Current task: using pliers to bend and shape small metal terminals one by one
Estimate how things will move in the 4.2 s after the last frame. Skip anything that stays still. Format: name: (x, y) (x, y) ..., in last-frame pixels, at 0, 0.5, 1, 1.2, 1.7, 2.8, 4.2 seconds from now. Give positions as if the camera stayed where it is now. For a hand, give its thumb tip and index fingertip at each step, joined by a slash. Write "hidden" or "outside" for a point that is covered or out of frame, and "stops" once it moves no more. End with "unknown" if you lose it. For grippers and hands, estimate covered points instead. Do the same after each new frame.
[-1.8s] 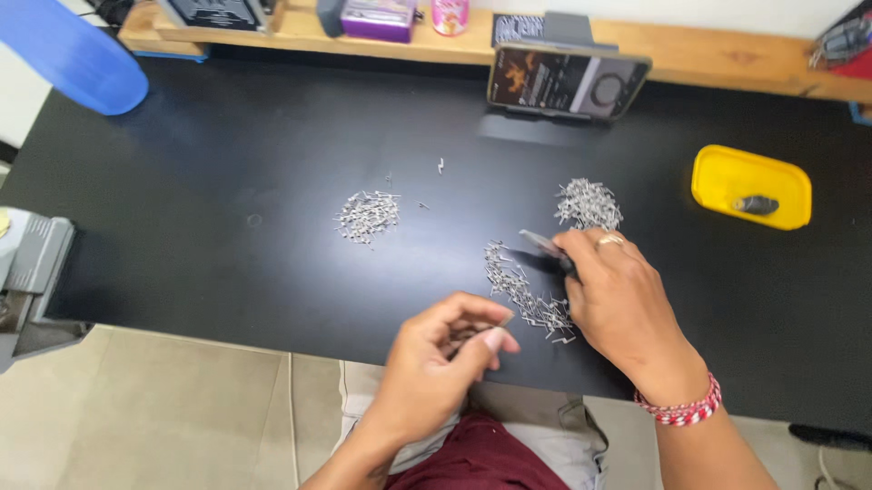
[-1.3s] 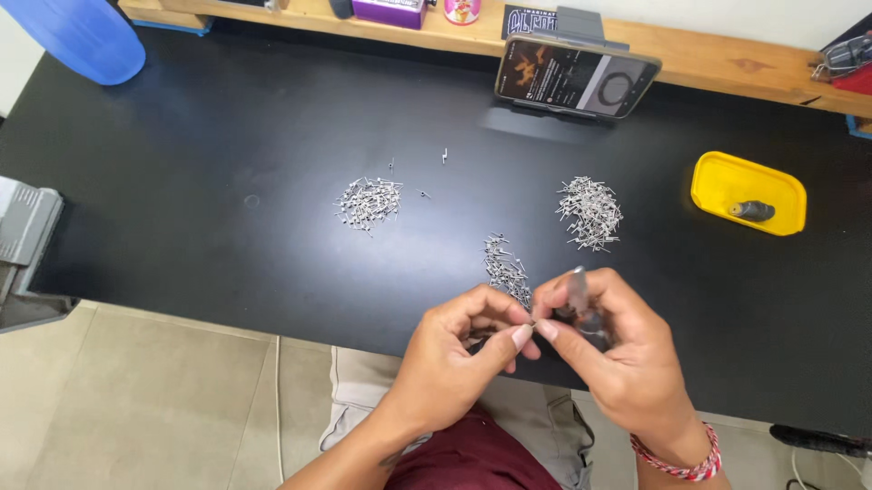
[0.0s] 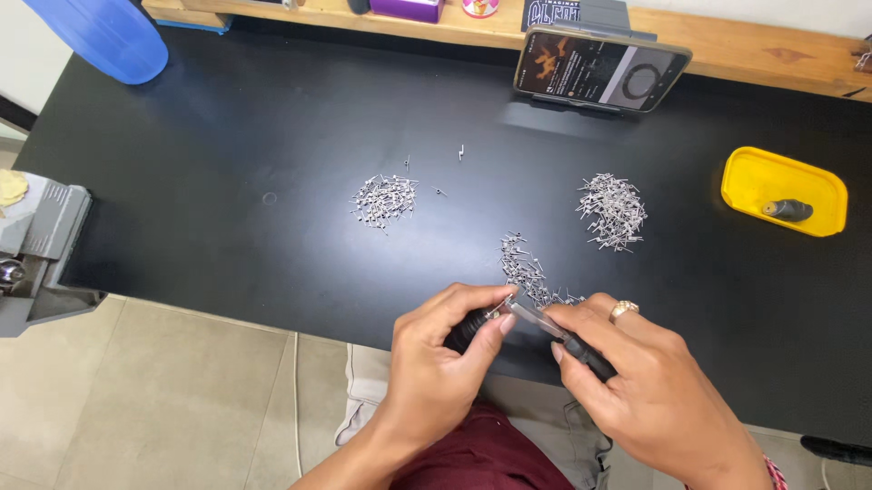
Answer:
black-handled pliers: (575, 347) (572, 364) (587, 372) (587, 370) (577, 367) (636, 363) (589, 368)
black-handled pin tool: (470, 328) (474, 347) (479, 390) (481, 373) (476, 363) (363, 272) (481, 362)
small metal terminal: (511, 301) (504, 324) (515, 331) (514, 329) (510, 336) hidden hidden
left hand: (508, 317)/(514, 295) (495, 312)/(493, 329) (511, 353)/(492, 344) (504, 333)/(509, 332) (501, 344)/(496, 340) (355, 224)/(366, 234) (499, 320)/(507, 315)
right hand: (561, 353)/(546, 321) (558, 365)/(537, 336) (573, 372)/(544, 342) (573, 365)/(549, 336) (577, 361)/(550, 328) (630, 357)/(608, 347) (570, 365)/(552, 335)

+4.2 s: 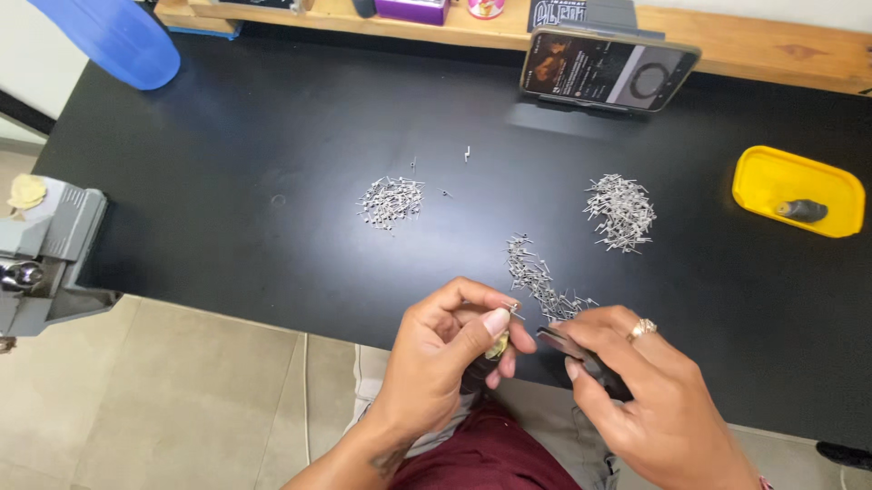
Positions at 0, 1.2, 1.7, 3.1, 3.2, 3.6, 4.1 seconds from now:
black-handled pliers: (594, 366) (585, 365) (576, 376) (599, 311) (603, 305) (628, 347) (625, 342)
black-handled pin tool: (486, 359) (475, 354) (485, 373) (425, 297) (457, 310) (514, 357) (487, 345)
small metal terminal: (515, 312) (516, 329) (510, 341) hidden hidden hidden hidden
small metal terminal: hidden hidden hidden hidden hidden (566, 344) (542, 324)
left hand: (505, 318)/(512, 313) (508, 344)/(508, 341) (505, 337)/(507, 336) (429, 297)/(438, 258) (466, 314)/(470, 292) (553, 354)/(556, 346) (527, 332)/(534, 323)
right hand: (575, 362)/(558, 333) (569, 365)/(541, 343) (564, 375)/(536, 350) (619, 311)/(585, 295) (611, 313)/(589, 288) (578, 343)/(595, 333) (582, 346)/(586, 326)

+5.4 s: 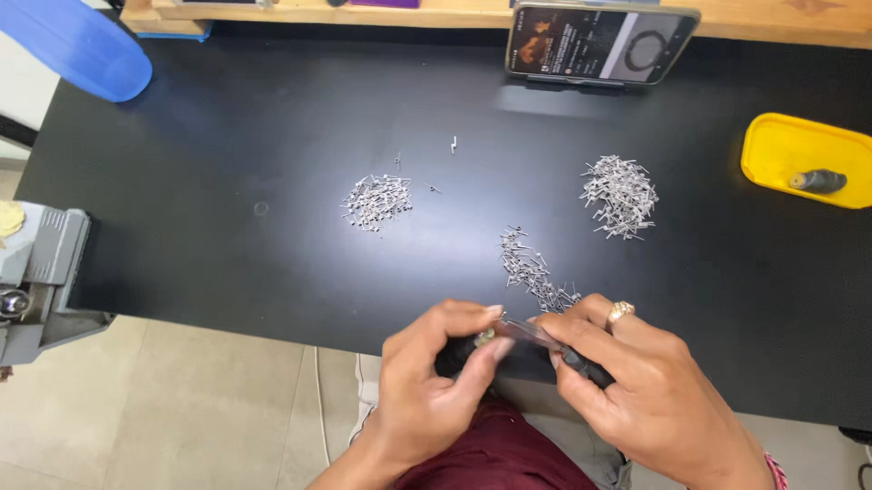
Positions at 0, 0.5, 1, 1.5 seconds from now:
black-handled pliers: (575, 359) (576, 366) (568, 369) (559, 384)
black-handled pin tool: (461, 351) (473, 373) (456, 368) (436, 365)
small metal terminal: (503, 317) (504, 331) (500, 345) (491, 363)
left hand: (501, 342)/(492, 319) (493, 335)/(498, 333) (489, 356)/(488, 346) (479, 364)/(477, 363)
right hand: (561, 355)/(537, 331) (564, 363)/(537, 337) (563, 359)/(534, 330) (553, 373)/(528, 346)

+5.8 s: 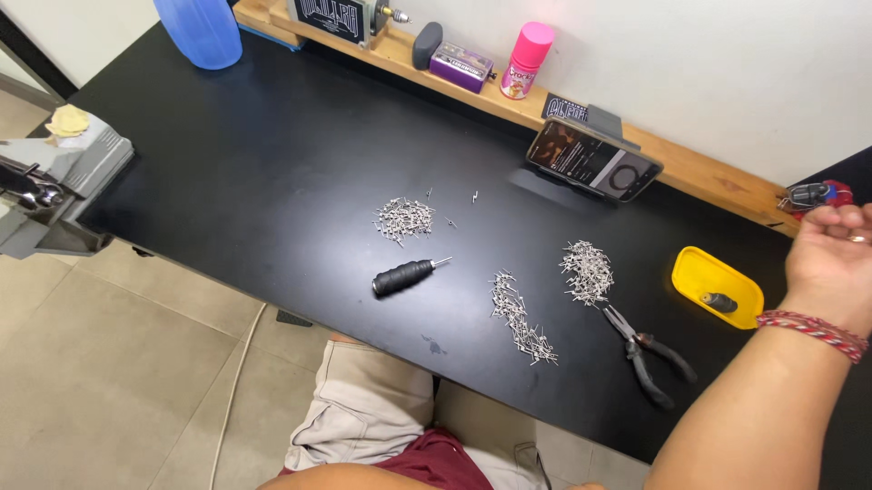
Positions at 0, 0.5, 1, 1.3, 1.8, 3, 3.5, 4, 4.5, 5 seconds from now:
black-handled pliers: (646, 348) (646, 348) (646, 348) (658, 361) (583, 366) (567, 370) (621, 361) (636, 368) (612, 379) (579, 377)
black-handled pin tool: (405, 276) (405, 276) (405, 276) (423, 296) (429, 289) (471, 334) (473, 342) (521, 372) (524, 375) (491, 359)
small metal terminal: hidden hidden hidden hidden hidden hidden hidden (576, 367) (560, 372) (525, 317)

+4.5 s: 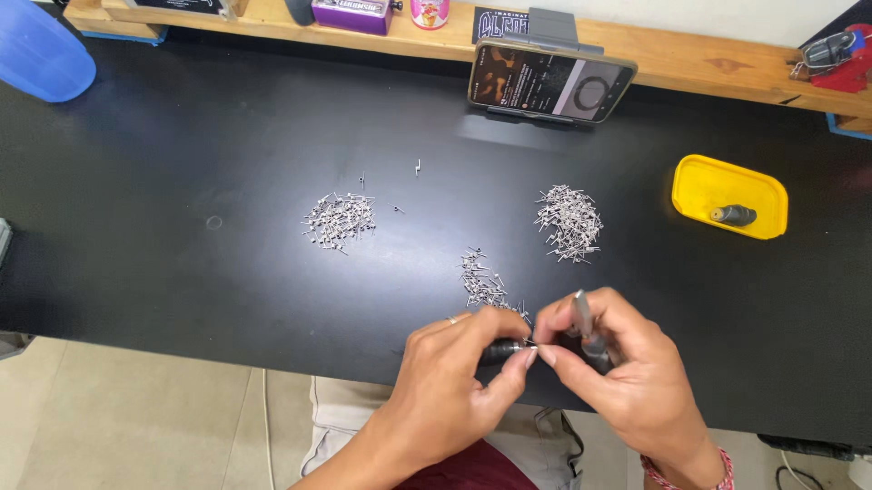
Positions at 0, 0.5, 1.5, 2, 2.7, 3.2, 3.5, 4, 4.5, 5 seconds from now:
black-handled pliers: (594, 346) (554, 353) (540, 351) (533, 367) (546, 380) (547, 378) (535, 378) (553, 382) (526, 388) (552, 399)
black-handled pin tool: (500, 351) (459, 342) (432, 333) (416, 341) (438, 390) (443, 378) (448, 377) (436, 366) (411, 375) (383, 421)
small metal terminal: (534, 346) (476, 295) (471, 306) (467, 331) (473, 340) (471, 342) (470, 347) (456, 341) (460, 372) (397, 419)
left hand: (527, 349)/(523, 338) (463, 312)/(472, 302) (468, 326)/(465, 303) (453, 317)/(455, 330) (469, 363)/(455, 356) (458, 346)/(464, 345) (460, 347)/(465, 345) (450, 350)/(450, 326) (448, 373)/(443, 367) (396, 417)/(389, 401)
right hand: (547, 344)/(566, 332) (536, 357)/(520, 312) (525, 359)/(505, 320) (518, 372)/(491, 336) (534, 379)/(499, 341) (540, 377)/(506, 336) (533, 375)/(503, 337) (547, 373)/(516, 339) (524, 379)/(493, 345) (552, 379)/(512, 354)

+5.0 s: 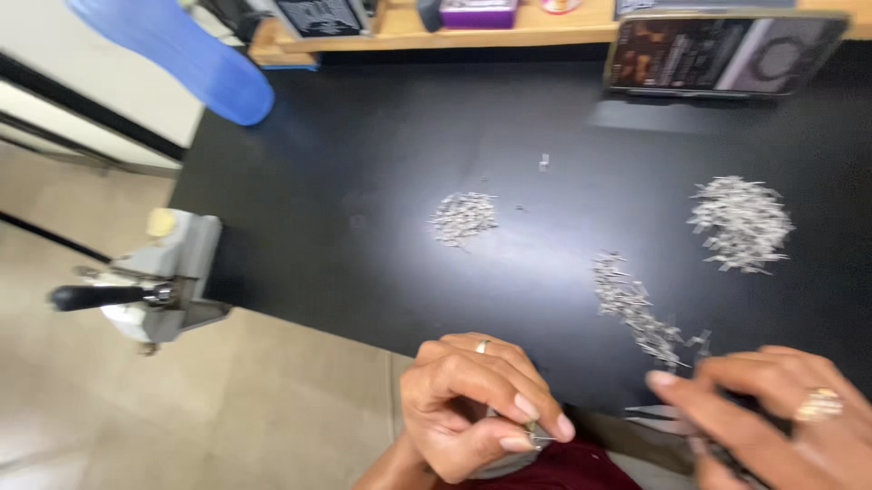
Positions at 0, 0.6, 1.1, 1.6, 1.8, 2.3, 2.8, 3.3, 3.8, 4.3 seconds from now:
black-handled pliers: (715, 438) (759, 384) (815, 392) (777, 393) (758, 411) (709, 408) (706, 408) (691, 432) (710, 443) (794, 401)
black-handled pin tool: (511, 425) (470, 292) (635, 397) (619, 405) (605, 399) (594, 397) (568, 367) (570, 397) (571, 438) (488, 315)
small metal terminal: hidden hidden (713, 390) (682, 399) (652, 361) (628, 352) (622, 339) (606, 376) (617, 386) hidden
left hand: (534, 429)/(527, 412) (485, 287)/(486, 278) (685, 399)/(684, 392) (670, 398)/(661, 379) (634, 370)/(640, 365) (616, 358)/(619, 356) (618, 360)/(626, 338) (598, 358)/(593, 377) (612, 403)/(590, 391) (504, 302)/(508, 280)
right hand: (715, 413)/(662, 378) (742, 372)/(730, 354) (730, 395)/(765, 372) (699, 399)/(727, 383) (708, 407)/(703, 377) (692, 403)/(669, 364) (690, 407)/(669, 365) (691, 426)/(643, 387) (690, 431)/(657, 391) (752, 391)/(746, 367)

